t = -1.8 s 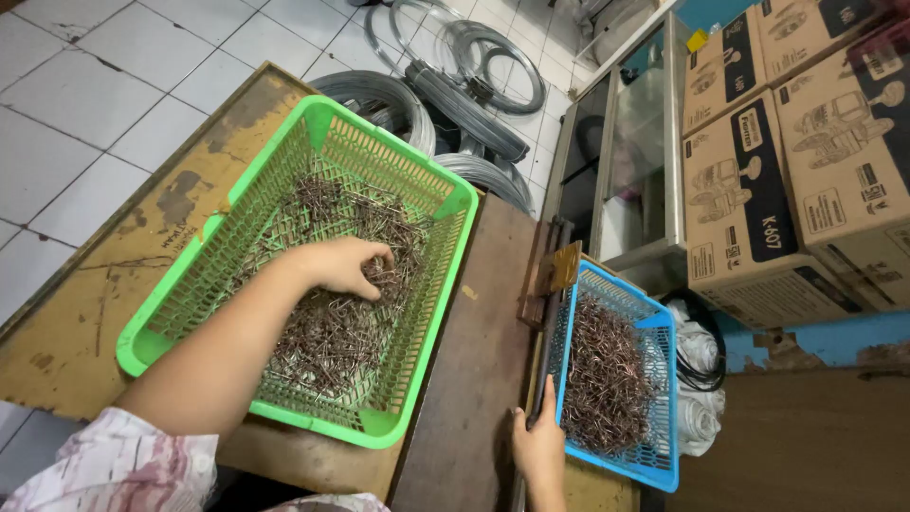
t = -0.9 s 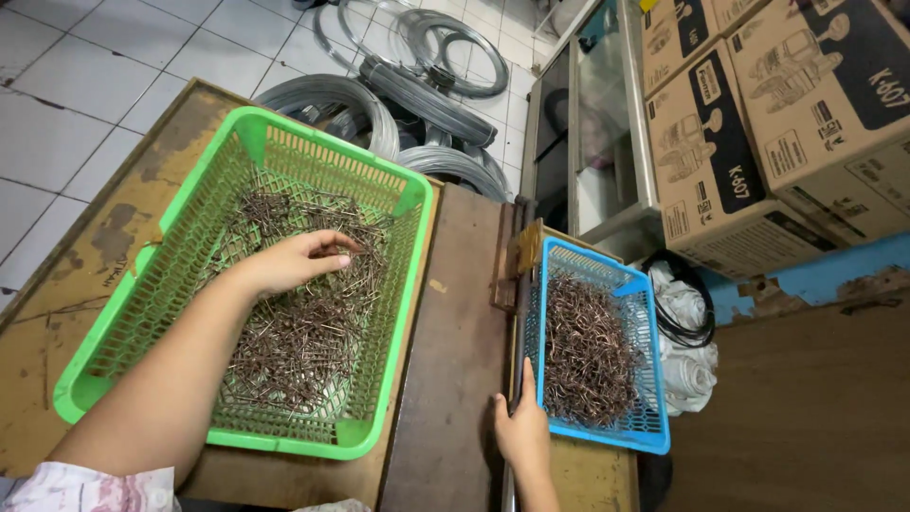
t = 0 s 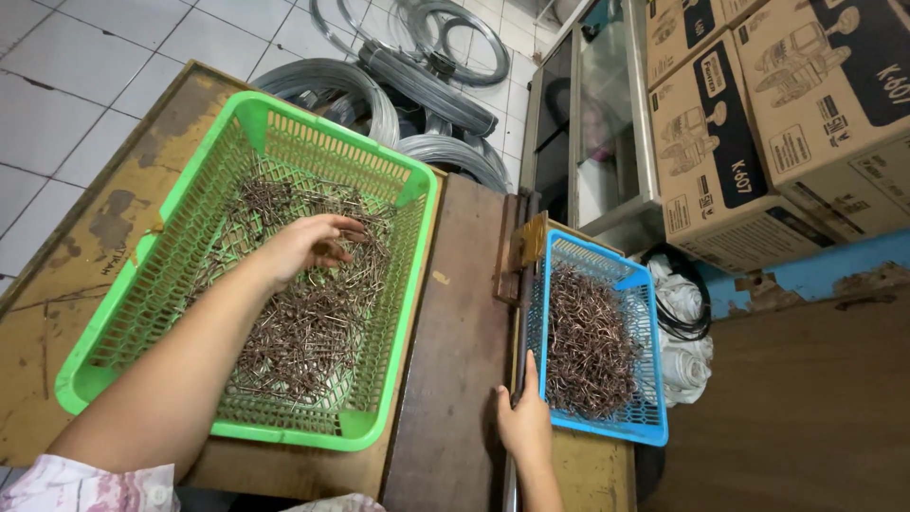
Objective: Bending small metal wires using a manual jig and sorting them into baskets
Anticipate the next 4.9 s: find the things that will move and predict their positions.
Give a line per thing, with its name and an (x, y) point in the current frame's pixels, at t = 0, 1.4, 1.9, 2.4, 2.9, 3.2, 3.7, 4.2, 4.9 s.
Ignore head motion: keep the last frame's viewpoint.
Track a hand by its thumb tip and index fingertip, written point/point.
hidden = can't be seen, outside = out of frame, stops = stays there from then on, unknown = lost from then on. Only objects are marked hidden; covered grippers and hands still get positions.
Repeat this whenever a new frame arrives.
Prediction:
steel jig lever: (518, 358) (515, 366) (547, 364) (548, 366) (548, 364) (547, 365) (547, 367) (541, 365) (526, 374)
looped copper wire: (361, 230) (442, 251) (488, 254) (496, 257) (496, 260) (503, 262) (525, 266) stops
left hand: (332, 235)/(359, 229) (413, 262)/(421, 259) (463, 258)/(468, 254) (468, 251)/(475, 250) (470, 254)/(473, 254) (482, 258)/(486, 254) (500, 263)/(508, 258) (498, 264)/(506, 262) (544, 304)/(556, 275)
right hand: (506, 394)/(535, 355) (493, 404)/(520, 354) (522, 410)/(547, 353) (529, 421)/(555, 361) (529, 420)/(555, 362) (527, 420)/(552, 363) (524, 422)/(551, 367) (519, 423)/(546, 370) (508, 416)/(537, 378)

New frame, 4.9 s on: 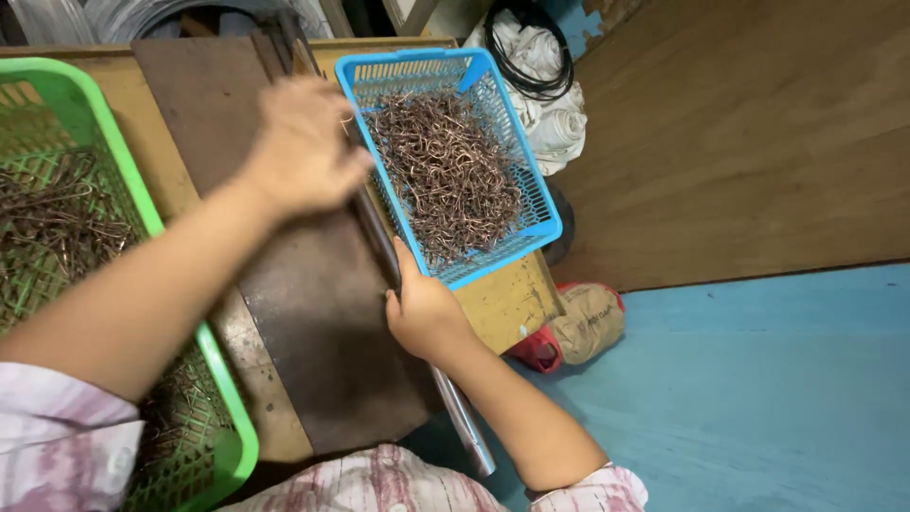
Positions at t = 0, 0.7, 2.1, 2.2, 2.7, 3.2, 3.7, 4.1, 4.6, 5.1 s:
steel jig lever: (385, 249) (387, 254) (390, 240) (391, 240) (385, 243) (377, 235) (378, 233) (393, 210) (393, 231) (386, 242)
looped copper wire: (321, 121) (314, 120) hidden hidden hidden (314, 118) (311, 121) (318, 134) (335, 142) (332, 149)
left hand: (362, 158)/(355, 112) (458, 229)/(443, 188) (452, 234)/(447, 195) (452, 236)/(446, 195) (414, 196)/(415, 170) (306, 132)/(300, 116) (295, 125)/(295, 124) (304, 145)/(306, 137) (323, 181)/(321, 170) (336, 182)/(323, 162)
right hand: (394, 298)/(404, 242) (383, 290)/(405, 277) (393, 282)/(406, 280) (391, 282)/(405, 280) (391, 285)/(403, 257) (385, 288)/(387, 227) (386, 295)/(389, 227) (404, 276)/(408, 187) (399, 290)/(409, 218) (396, 298)/(402, 235)

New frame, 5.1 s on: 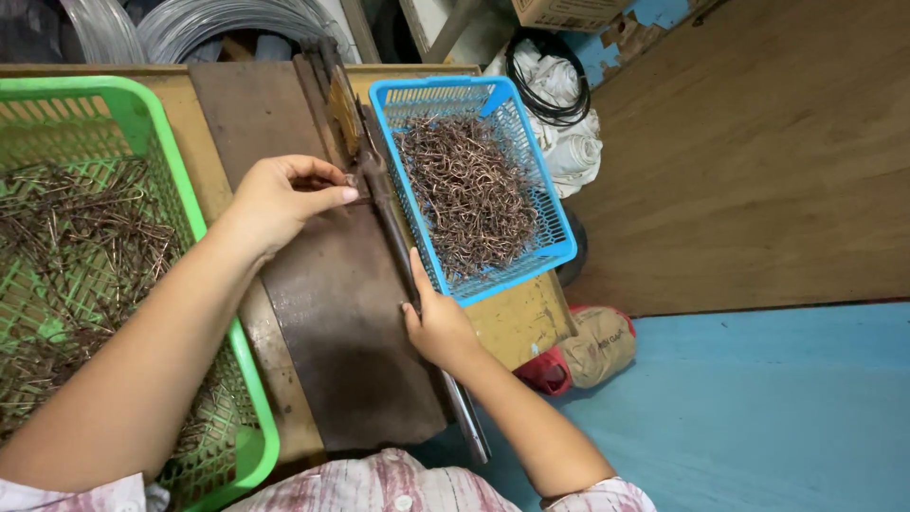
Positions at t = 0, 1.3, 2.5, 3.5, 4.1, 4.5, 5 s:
looped copper wire: hidden hidden hidden hidden hidden (136, 216) (160, 235)
left hand: (357, 201)/(345, 182) (262, 296)/(240, 235) (169, 295)/(172, 287) (120, 231)/(118, 225) (112, 207)/(134, 213) (109, 205)/(137, 194) (135, 209)/(180, 184)
right hand: (408, 313)/(416, 252) (404, 303)/(412, 246) (429, 273)/(429, 218) stops

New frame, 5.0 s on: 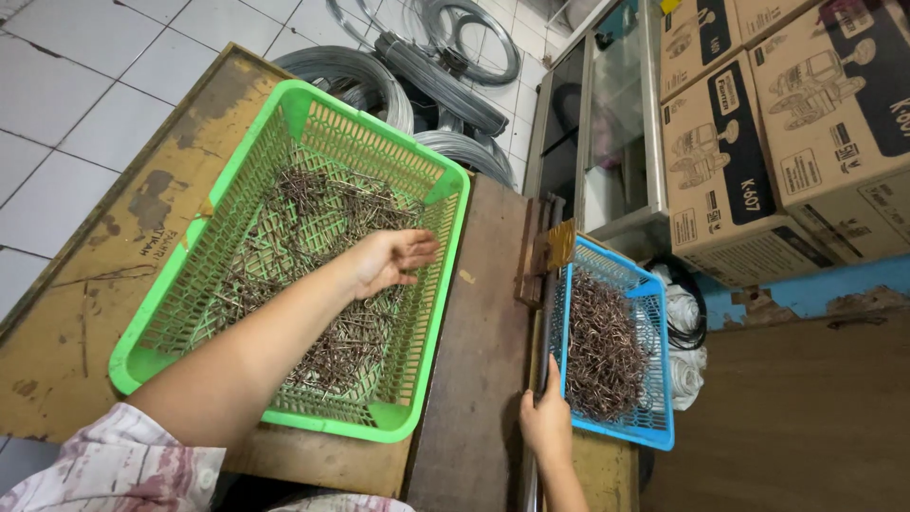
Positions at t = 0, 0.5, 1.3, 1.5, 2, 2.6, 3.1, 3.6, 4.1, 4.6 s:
steel jig lever: (545, 364) (545, 364) (545, 364) (541, 359) (564, 361) (585, 369) (580, 370) (578, 369) (572, 371) (558, 377)
looped copper wire: (408, 253) (405, 255) (403, 246) (416, 247) (490, 253) (513, 262) (528, 270) (543, 272) stops
left hand: (419, 232)/(435, 232) (410, 227)/(414, 256) (400, 253)/(403, 230) (412, 260)/(417, 246) (468, 263)/(477, 259) (494, 260)/(501, 256) (513, 267)/(521, 266) (524, 269)/(531, 268) (526, 270)/(531, 269) (589, 365)/(585, 319)
right hand: (534, 398)/(556, 358) (536, 397)/(558, 358) (520, 398)/(546, 356) (514, 397)/(543, 355) (535, 398)/(559, 352) (552, 410)/(574, 362) (547, 420)/(575, 366) (543, 420)/(574, 370) (537, 419)/(568, 371) (524, 414)/(550, 379)

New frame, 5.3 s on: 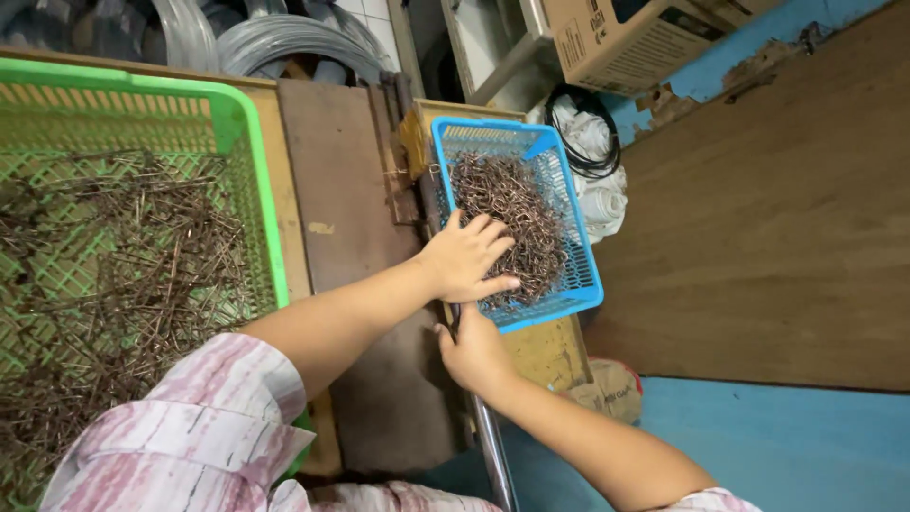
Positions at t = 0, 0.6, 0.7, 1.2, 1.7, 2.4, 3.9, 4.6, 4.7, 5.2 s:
looped copper wire: (409, 171) hidden hidden hidden hidden (397, 164) (423, 219) (395, 255) (505, 238) hidden
left hand: (514, 284)/(505, 242) (508, 289)/(509, 247) (507, 287)/(510, 245) (504, 293)/(509, 249) (483, 241)/(489, 222) (381, 165)/(379, 161) (406, 206)/(402, 228) (398, 255)/(348, 278) (401, 229)/(422, 144) (393, 242)/(345, 154)
right hand: (437, 326)/(455, 314) (438, 318)/(450, 331) (439, 321)/(452, 334) (438, 325)/(451, 333) (436, 327)/(458, 289) (435, 335)/(456, 280) (429, 340)/(455, 282) stops

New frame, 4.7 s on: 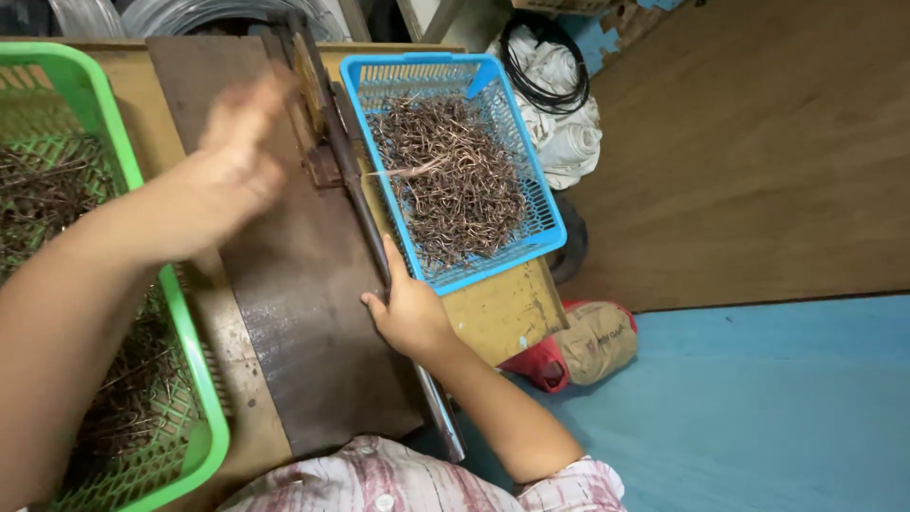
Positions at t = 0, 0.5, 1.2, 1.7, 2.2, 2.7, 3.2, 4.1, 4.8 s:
looped copper wire: hidden hidden hidden hidden hidden hidden hidden (27, 149) outside
left hand: (280, 177)/(288, 76) (277, 194)/(210, 105) (157, 259)/(49, 194) (155, 270)/(98, 212) (100, 242)/(90, 207) (32, 283)/(95, 240) (82, 245)/(54, 192) (22, 169)/(36, 163) outside
right hand: (372, 301)/(392, 237) (369, 303)/(392, 242) (376, 281)/(395, 223) (384, 254)/(399, 198) (384, 255)/(402, 199) (380, 257)/(399, 203) (379, 259)/(399, 207) (381, 263)/(399, 213) (373, 262)/(388, 217)

